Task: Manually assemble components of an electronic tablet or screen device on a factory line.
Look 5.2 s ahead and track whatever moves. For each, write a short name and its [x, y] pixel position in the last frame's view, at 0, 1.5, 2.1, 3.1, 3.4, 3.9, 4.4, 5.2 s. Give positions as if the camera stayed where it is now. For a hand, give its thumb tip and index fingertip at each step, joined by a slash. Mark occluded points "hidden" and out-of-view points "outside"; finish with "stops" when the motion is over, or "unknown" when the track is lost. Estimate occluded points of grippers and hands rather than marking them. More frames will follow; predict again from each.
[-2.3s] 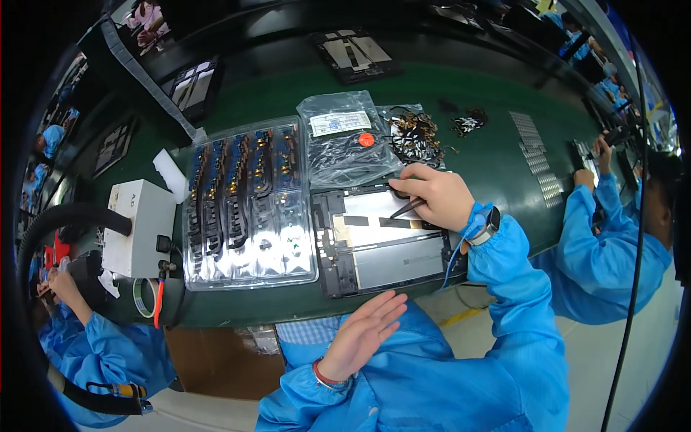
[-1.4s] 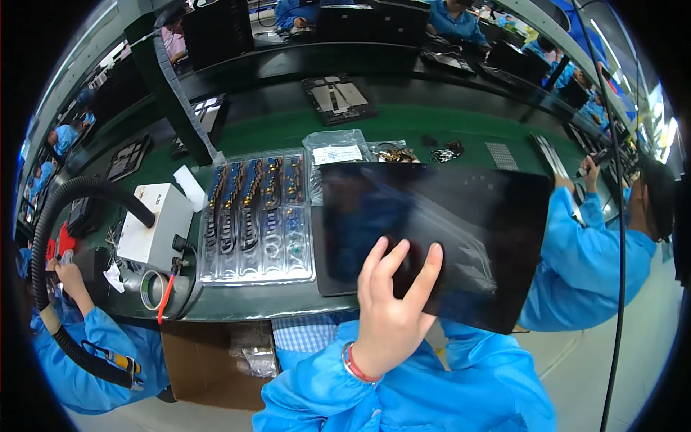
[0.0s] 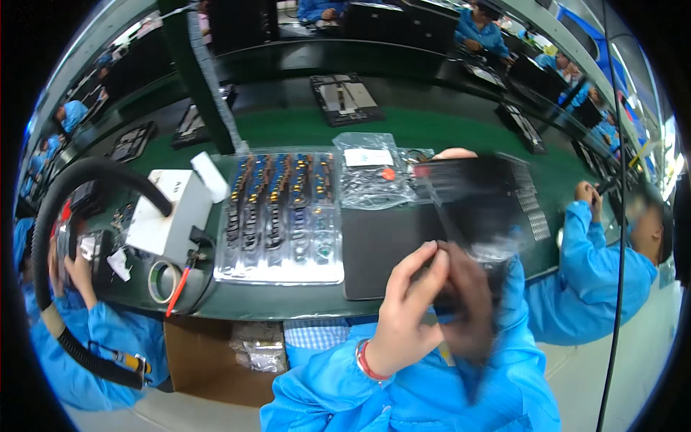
open-backed black tablet assembly: [464, 248] [351, 328] [352, 308] [368, 314] [370, 314] [370, 316] [303, 354] [250, 406]
black tweezers: hidden [444, 339] [449, 266] [461, 184] [451, 187] [450, 190] [361, 263] [163, 330]
left hand: [450, 301]/[454, 271] [396, 358]/[392, 344] [400, 357]/[398, 341] [386, 361]/[382, 337] [376, 363]/[376, 337] [355, 364]/[364, 339] [307, 403]/[322, 374] [275, 431]/[260, 413]
right hand: [438, 215]/[438, 192] [410, 307]/[404, 266] [404, 232]/[407, 214] [443, 201]/[426, 181] [436, 204]/[418, 190] [434, 210]/[417, 197] [329, 300]/[313, 283] [160, 351]/[167, 352]

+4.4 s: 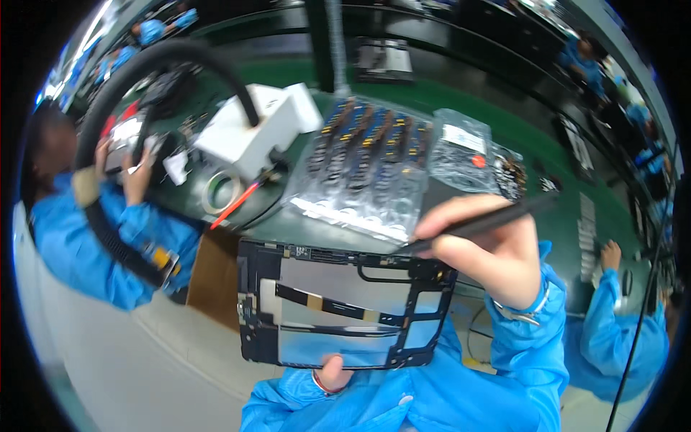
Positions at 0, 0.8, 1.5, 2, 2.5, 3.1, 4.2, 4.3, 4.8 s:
open-backed black tablet assembly: [343, 308] [262, 345] [294, 327] [474, 251] [475, 240] stops
black tweezers: [475, 225] [202, 245] [413, 178] [540, 229] [491, 270] [528, 243] [525, 236] [525, 236] [524, 244]
left hand: [326, 358]/[351, 334] [276, 377]/[268, 355] [292, 369]/[307, 342] [469, 280]/[472, 266] [451, 340]/[470, 326] [479, 245]/[484, 224] [487, 251]/[489, 236] [486, 253]/[490, 235] [485, 262]/[486, 243]
right hand: [433, 251]/[418, 231] [191, 266]/[197, 268] [363, 209]/[353, 198] [517, 228]/[518, 216] [488, 248]/[486, 230] [507, 247]/[507, 226] [525, 244]/[509, 226] [524, 243]/[509, 226] [522, 251]/[508, 235]

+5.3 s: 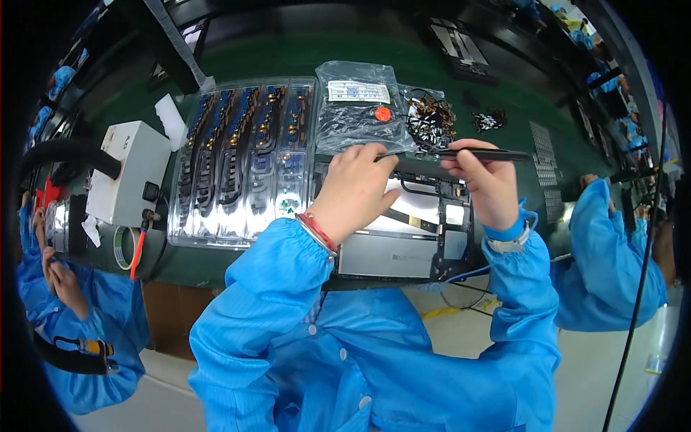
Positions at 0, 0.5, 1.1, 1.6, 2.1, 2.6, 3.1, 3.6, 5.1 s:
open-backed black tablet assembly: [394, 224] [394, 224] [394, 224] [394, 224] [394, 224] [394, 224] [395, 218] [427, 194] [209, 45]
black tweezers: [475, 154] [442, 174] [441, 174] [441, 174] [417, 207] [408, 211] [477, 228] hidden hidden
left hand: [390, 190]/[395, 159] [390, 217]/[406, 191] [390, 220]/[408, 193] unknown
right hand: [462, 153]/[452, 142] [422, 182]/[416, 170] [420, 182]/[416, 168] [421, 181]/[416, 167] [431, 199]/[415, 173] [425, 200]/[406, 175] [467, 238]/[472, 220] [512, 228]/[504, 211] [387, 49]/[363, 51]

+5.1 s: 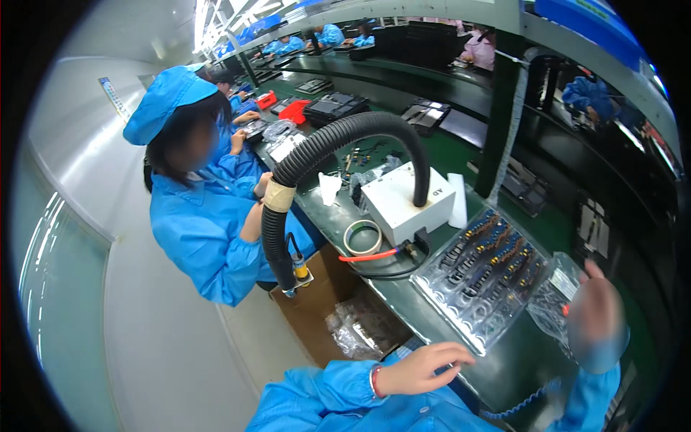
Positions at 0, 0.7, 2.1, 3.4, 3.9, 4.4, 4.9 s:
open-backed black tablet assembly: [594, 229] [587, 229] [531, 383] stops
black tweezers: hidden [576, 389] [556, 421] [568, 344] outside [317, 304] [362, 324]
left hand: [457, 368]/[472, 359] [580, 239]/[581, 244] [475, 389]/[489, 361] [537, 354]/[545, 333] [535, 362]/[547, 343] [287, 294]/[304, 279] [303, 292]/[320, 277]
right hand: [597, 273]/[586, 262] [574, 383]/[575, 378] [549, 416]/[554, 410] [557, 339]/[562, 332] outside [307, 299]/[300, 297] [344, 322]/[337, 316]

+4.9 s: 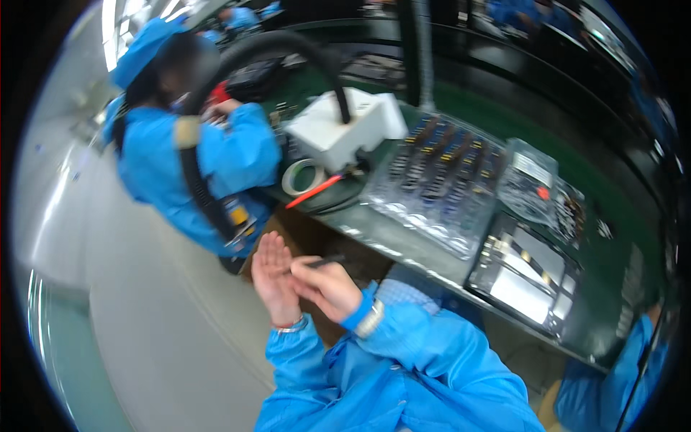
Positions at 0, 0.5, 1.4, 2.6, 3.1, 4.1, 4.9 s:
black tweezers: [318, 262] [573, 241] [567, 255] [586, 311] [568, 340] [507, 297] [468, 312]
black flex cable with small circuit board: hidden hidden hidden hidden [459, 160] [513, 254] [451, 290]
left hand: [254, 254]/[266, 233] [534, 253]/[540, 238] [526, 249]/[540, 222] [455, 151]/[457, 141] [468, 139]/[470, 135] [494, 274]/[508, 261] [304, 253]/[302, 249]
right hand: [298, 266]/[291, 263] [557, 240]/[558, 234] [551, 253]/[554, 245] [591, 302]/[588, 300] [557, 325]/[551, 322] [494, 283]/[494, 271] [450, 306]/[446, 294]

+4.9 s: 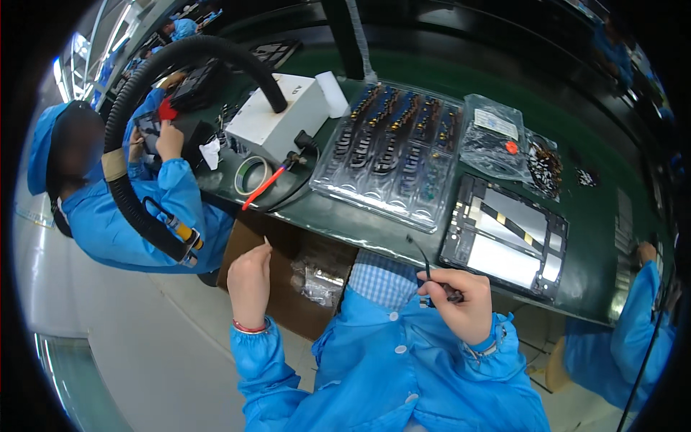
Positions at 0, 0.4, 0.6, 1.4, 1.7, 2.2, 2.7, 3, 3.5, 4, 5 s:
black tweezers: [449, 292] [459, 292] [474, 294] [489, 311] [519, 298] [596, 280] [521, 233] [524, 236] [581, 242] [562, 248] [525, 226]
black flex cable with small circuit board: [426, 270] [441, 266] [461, 264] [460, 253] [476, 262] [506, 226] [524, 201] [532, 207] [544, 217] [547, 219] hidden
left hand: [268, 251]/[265, 247] [406, 251]/[408, 214] [439, 244]/[449, 221] [446, 251]/[456, 237] [413, 182]/[419, 173] [399, 177]/[417, 163] [505, 195]/[526, 180] [508, 205]/[538, 181] [499, 213]/[530, 196] [504, 225]/[524, 215] [474, 288]/[489, 287]
right hand: [428, 287]/[422, 275] [433, 285]/[429, 278] [447, 286]/[445, 272] [449, 270]/[463, 254] [477, 271]/[486, 256] [581, 254]/[584, 247] [528, 219]/[528, 206] [530, 223]/[531, 210] [568, 236]/[571, 229] [562, 240]/[565, 223] [532, 223]/[523, 201]

